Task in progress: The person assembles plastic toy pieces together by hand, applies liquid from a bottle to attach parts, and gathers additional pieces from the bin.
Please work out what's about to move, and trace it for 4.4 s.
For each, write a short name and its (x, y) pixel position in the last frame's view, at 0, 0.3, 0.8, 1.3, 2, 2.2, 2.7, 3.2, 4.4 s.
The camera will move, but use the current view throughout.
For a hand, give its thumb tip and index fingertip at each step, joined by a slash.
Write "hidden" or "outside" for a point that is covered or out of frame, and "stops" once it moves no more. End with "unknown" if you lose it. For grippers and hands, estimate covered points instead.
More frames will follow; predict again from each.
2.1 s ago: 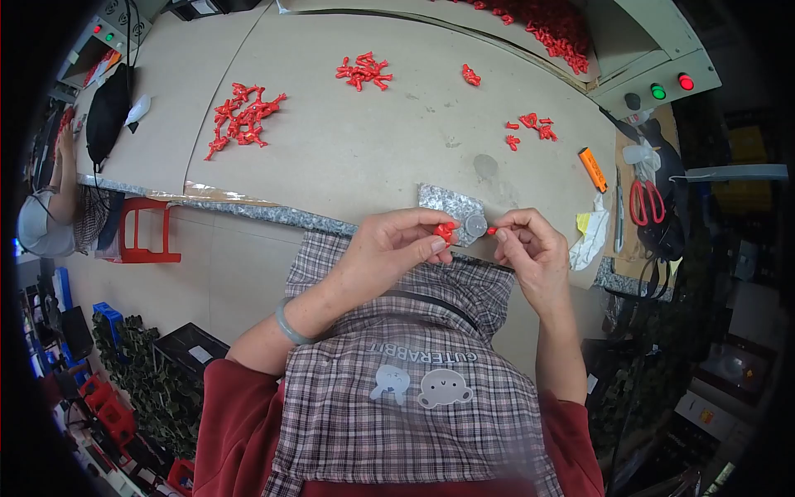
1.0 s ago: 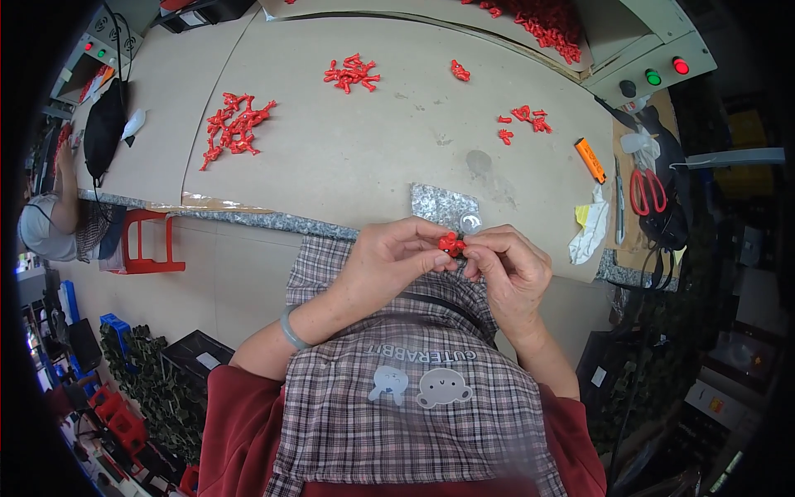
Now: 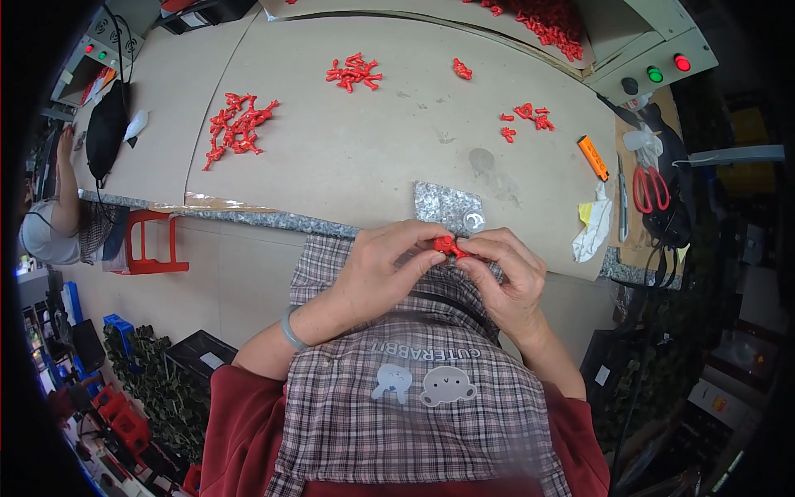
red plastic toy body: (443, 245) (446, 256) (442, 268) (439, 270) (439, 263) (434, 257) (431, 257) (433, 261) (432, 269)
small red plastic toy limb: (458, 253) (457, 264) (451, 275) (447, 277) (447, 270) (444, 264) (444, 263) (445, 266) (441, 271)
left hand: (440, 254)/(445, 233) (439, 261)/(446, 240) (437, 270)/(446, 252) (434, 271)/(442, 255) (433, 267)/(444, 250) (428, 265)/(438, 245) (428, 270)/(436, 249) stops
right hand: (456, 259)/(462, 240) (454, 266)/(461, 255) (451, 274)/(456, 265) (449, 276)/(450, 271) (449, 272)/(451, 263) (450, 265)/(449, 258) (449, 265)/(443, 255) (447, 269)/(442, 266) (448, 271)/(442, 267)

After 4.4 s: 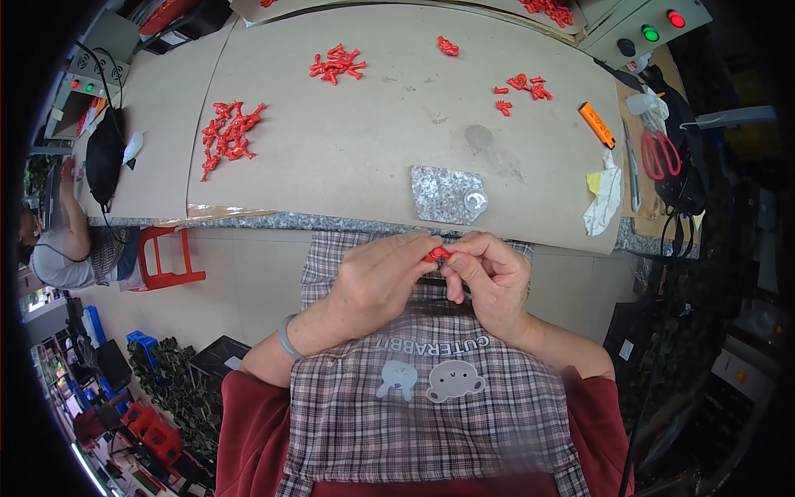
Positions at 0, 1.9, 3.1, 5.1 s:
red plastic toy body: (436, 255) (436, 251) (425, 232) (386, 221)
small red plastic toy limb: (446, 256) hidden (445, 233) (405, 214)
left hand: (430, 260)/(434, 239) (429, 257)/(434, 235) (422, 243)/(430, 225) (386, 237)/(395, 200)

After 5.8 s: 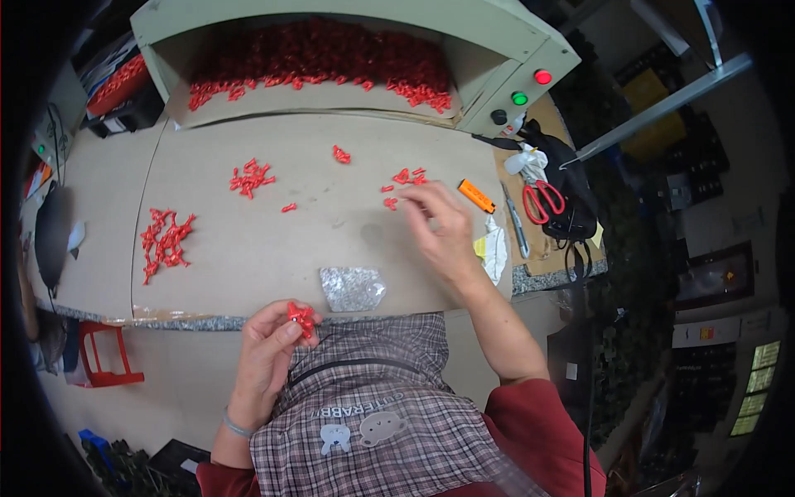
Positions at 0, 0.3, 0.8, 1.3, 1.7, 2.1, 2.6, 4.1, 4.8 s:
red plastic toy body: (301, 318) (314, 316) (316, 317) (327, 305) (328, 314) stops
small red plastic toy limb: (314, 318) (323, 308) (324, 308) (338, 295) (339, 302) (337, 302) (338, 301) (331, 301) (332, 307)
white glue bottle with yellow nozzle: (515, 163) (515, 163) (517, 164) (439, 244) (405, 292) (404, 310) (398, 313) (430, 262) (496, 170)
left hand: (296, 323)/(304, 305) (310, 319)/(318, 303) (309, 322)/(320, 302) (322, 313)/(328, 289) (325, 325)/(326, 295) (331, 327)/(331, 296) (331, 326)/(330, 294) (324, 326)/(327, 297) (322, 321)/(326, 297)
right hand: (408, 204)/(405, 193) (513, 173)/(542, 161) (512, 164)/(523, 160) (436, 252)/(434, 228) (396, 303)/(399, 271) (395, 316)/(402, 288) (389, 318)/(396, 290) (417, 277)/(428, 238) (492, 174)/(502, 158)

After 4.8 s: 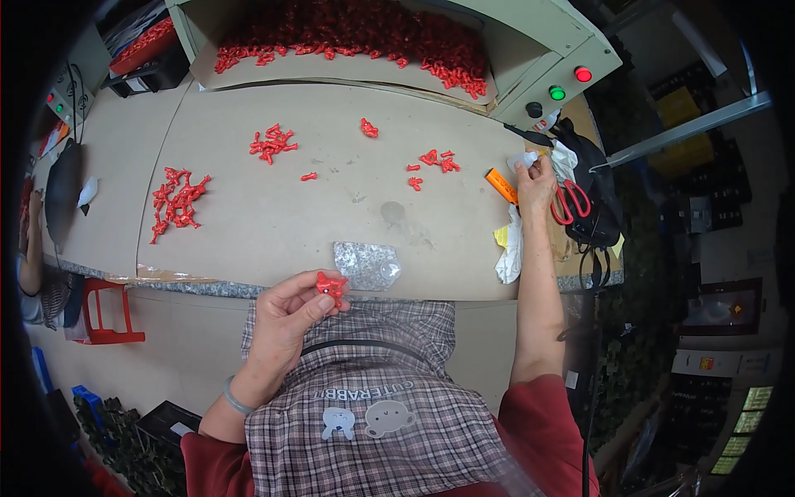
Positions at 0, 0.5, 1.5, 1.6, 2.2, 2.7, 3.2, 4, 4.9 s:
red plastic toy body: (329, 288) (346, 285) (352, 298) (353, 301) (356, 304) (355, 305) (351, 304) (323, 287) (322, 282)
small red plastic toy limb: (340, 282) (360, 282) (368, 303) (368, 304) (370, 308) (369, 308) (356, 301) (335, 291) (336, 280)
white glue bottle with yellow nozzle: (523, 162) (518, 155) (518, 155) (518, 155) (518, 155) (518, 155) (518, 155) (521, 154) (546, 160)
left hand: (328, 296)/(335, 271) (344, 299)/(349, 272) (350, 310)/(356, 290) (351, 311)/(355, 292) (357, 314)/(357, 293) (357, 314)/(357, 293) (349, 312)/(351, 293) (323, 298)/(323, 276) (321, 293)/(325, 269)
right hand: (518, 165)/(530, 150) (470, 224)/(468, 211) (367, 303)/(367, 294) (366, 305)/(367, 297) (369, 307)/(369, 302) (370, 304)/(370, 302) (366, 308)/(367, 302) (516, 147)/(542, 142) (545, 163)/(564, 156)

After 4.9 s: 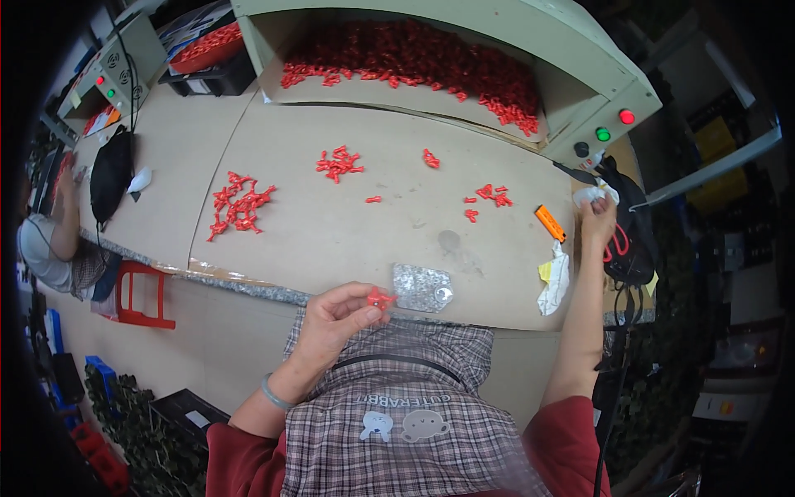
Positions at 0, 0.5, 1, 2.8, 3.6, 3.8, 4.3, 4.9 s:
red plastic toy body: (376, 299) (365, 300) (358, 299) hidden (396, 316) (396, 315) (400, 315) (409, 317)
small red plastic toy limb: (390, 298) (374, 294) hidden hidden hidden hidden hidden hidden
small red plastic toy limb: (374, 199) (371, 201) (405, 222) hidden hidden (455, 296) (459, 297) (426, 326)
left hand: (375, 310)/(380, 287) (371, 316)/(376, 280) (372, 309)/(368, 299) unknown
right hand: (586, 199)/(604, 193) (395, 205)/(389, 196) (408, 227)/(408, 224) (461, 295)/(453, 290) (464, 298)/(455, 291) (467, 295)/(461, 288) (463, 302)/(460, 289) (428, 333)/(431, 322)

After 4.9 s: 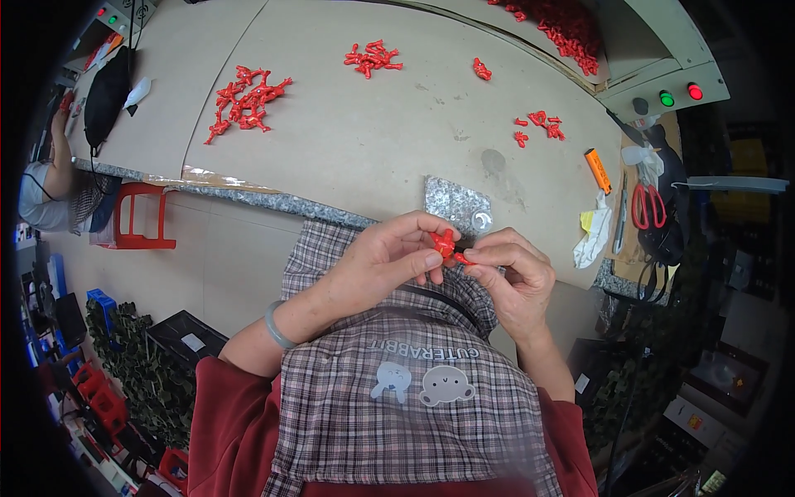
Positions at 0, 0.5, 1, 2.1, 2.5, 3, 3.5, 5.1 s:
red plastic toy body: (443, 245) (445, 255) (446, 256) (445, 255) (445, 255) (447, 253) (438, 245) (434, 265)
left hand: (437, 257)/(455, 235) (438, 264)/(454, 244) (438, 266)/(455, 240) (445, 266)/(460, 237) (447, 268)/(460, 238) (449, 269)/(461, 237) (442, 260)/(455, 228) (437, 276)/(440, 257)
right hand: (463, 267)/(469, 254) (457, 270)/(463, 259) (455, 266)/(463, 256) (452, 266)/(461, 258) (451, 266)/(461, 257) (452, 267)/(464, 256) (462, 263)/(482, 240) (458, 265)/(457, 254)

